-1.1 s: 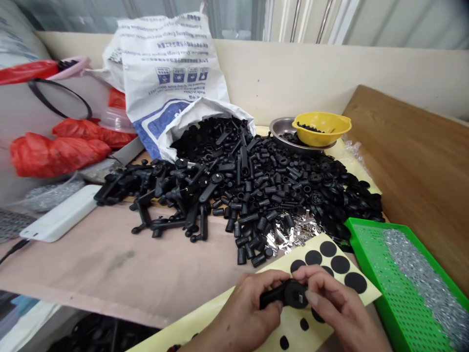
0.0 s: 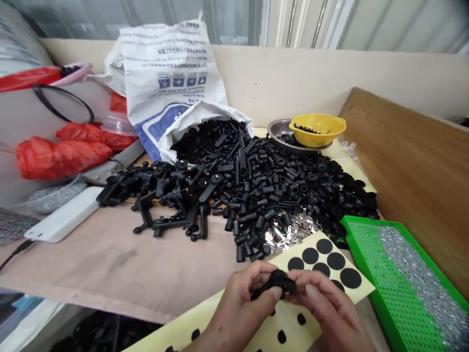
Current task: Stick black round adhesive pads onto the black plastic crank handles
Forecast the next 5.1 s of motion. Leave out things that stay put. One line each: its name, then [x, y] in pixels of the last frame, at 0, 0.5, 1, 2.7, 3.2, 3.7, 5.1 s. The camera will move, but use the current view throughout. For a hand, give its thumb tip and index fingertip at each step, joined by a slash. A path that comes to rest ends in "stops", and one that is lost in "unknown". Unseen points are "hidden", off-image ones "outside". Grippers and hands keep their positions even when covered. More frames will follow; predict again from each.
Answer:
black plastic crank handle: [271, 286] [254, 316] hidden hidden hidden hidden hidden
black plastic crank handle: [203, 221] [203, 221] [203, 221] [201, 211] [215, 234] [272, 284] [272, 290]
black round adhesive pad: [282, 284] [260, 303] hidden hidden hidden hidden hidden
black round adhesive pad: hidden [318, 308] [315, 304] hidden hidden [295, 291] [282, 291]
yellow backing sheet of black pads: [267, 318] [267, 318] [253, 323] [276, 273] stops
left hand: [280, 291]/[282, 280] [266, 304]/[265, 301] [201, 331]/[213, 309] [203, 223]/[209, 207] [207, 239]/[213, 229] [280, 301]/[286, 282] [279, 298]/[289, 293]
right hand: [310, 282]/[299, 284] [265, 311]/[250, 307] [330, 310]/[319, 297] unknown

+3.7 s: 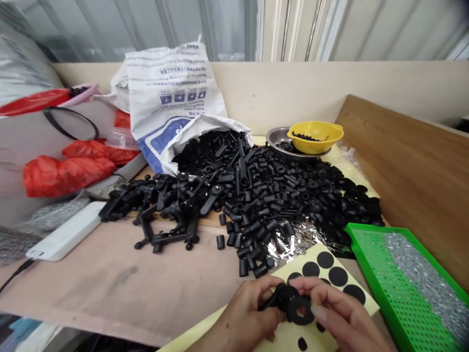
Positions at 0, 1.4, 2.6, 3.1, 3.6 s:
black plastic crank handle: [277, 300] [277, 307] outside hidden hidden
black round adhesive pad: [300, 310] [287, 309] hidden hidden hidden
yellow backing sheet of black pads: [286, 328] [286, 328] [286, 328] [219, 341] [238, 337]
left hand: [286, 319]/[291, 297] [284, 316]/[296, 310] outside outside [311, 348]/[302, 320]
right hand: [309, 304]/[305, 311] [299, 305]/[309, 323] unknown

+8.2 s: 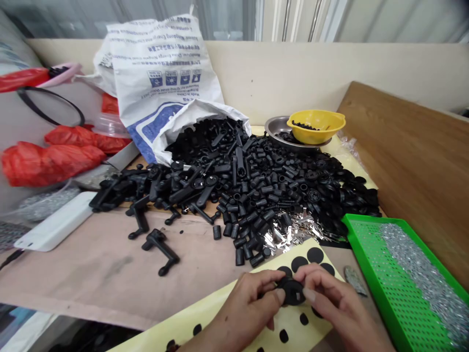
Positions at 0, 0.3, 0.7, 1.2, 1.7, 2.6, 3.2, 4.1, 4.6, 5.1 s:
black plastic crank handle: [280, 289] [279, 290] [282, 296] [265, 315] hidden hidden hidden hidden hidden hidden
black plastic crank handle: [164, 250] [164, 250] [164, 250] [164, 250] [164, 250] [164, 250] [164, 250] [247, 282] [274, 291] [274, 292]
black round adhesive pad: [292, 291] [291, 292] [293, 298] [271, 311] hidden hidden hidden hidden hidden hidden
black round adhesive pad: hidden hidden [285, 276] [285, 276] [285, 276] [271, 294] hidden hidden [287, 292] [288, 294]
yellow backing sheet of black pads: [245, 315] [245, 315] [245, 315] [245, 315] [245, 319] [231, 328] [214, 321] [240, 326] stops
left hand: [287, 293]/[290, 283] [290, 296]/[290, 284] [292, 301]/[289, 292] [278, 322]/[273, 308] unknown
right hand: [303, 288]/[310, 303] [301, 288]/[307, 303] [309, 296]/[304, 305] [276, 308]/[255, 304] [295, 281]/[287, 277] [287, 294]/[281, 288] unknown

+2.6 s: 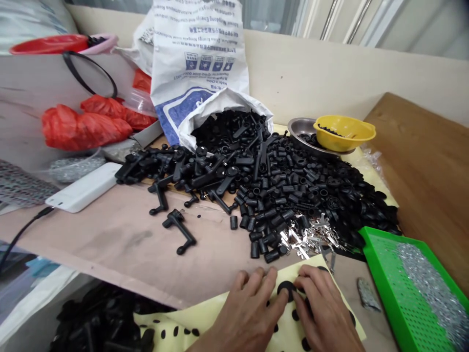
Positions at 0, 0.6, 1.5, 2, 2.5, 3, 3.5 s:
black plastic crank handle: [182, 230] [182, 230] [263, 274] [288, 288] stops
black round adhesive pad: [286, 290] hidden hidden [312, 291] [310, 293] [305, 291] [304, 290]
yellow backing sheet of black pads: [253, 315] [241, 304] [276, 314] stops
left hand: [279, 308]/[285, 287] [268, 294]/[268, 293] [270, 295]/[275, 272] [287, 307]/[301, 279] [282, 305]/[294, 277] [282, 304]/[298, 280] [295, 298]/[300, 296]

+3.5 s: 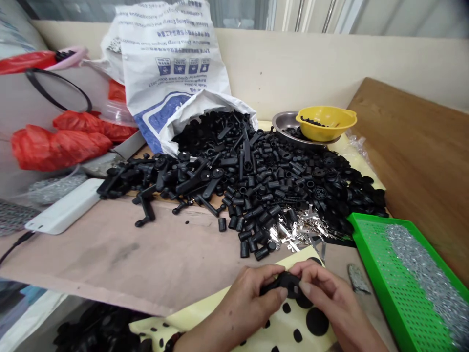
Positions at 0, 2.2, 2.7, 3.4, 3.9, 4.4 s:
black round adhesive pad: [317, 321] [317, 321] [317, 321] [317, 321] [317, 321] [305, 308]
yellow backing sheet of black pads: [253, 317] hidden outside [227, 315] [226, 310] [220, 316]
left hand: [284, 293]/[290, 290] [37, 345]/[49, 317] [152, 330]/[150, 340] [205, 291]/[232, 279] [292, 329]/[291, 310] [302, 332]/[302, 303]

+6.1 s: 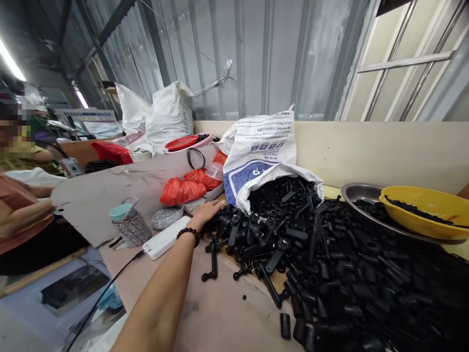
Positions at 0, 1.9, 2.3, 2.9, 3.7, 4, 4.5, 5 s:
black plastic crank handle: hidden [300, 292] outside outside outside outside outside outside
left hand: [221, 205]/[219, 202] [304, 300]/[305, 274] outside outside outside outside outside unknown

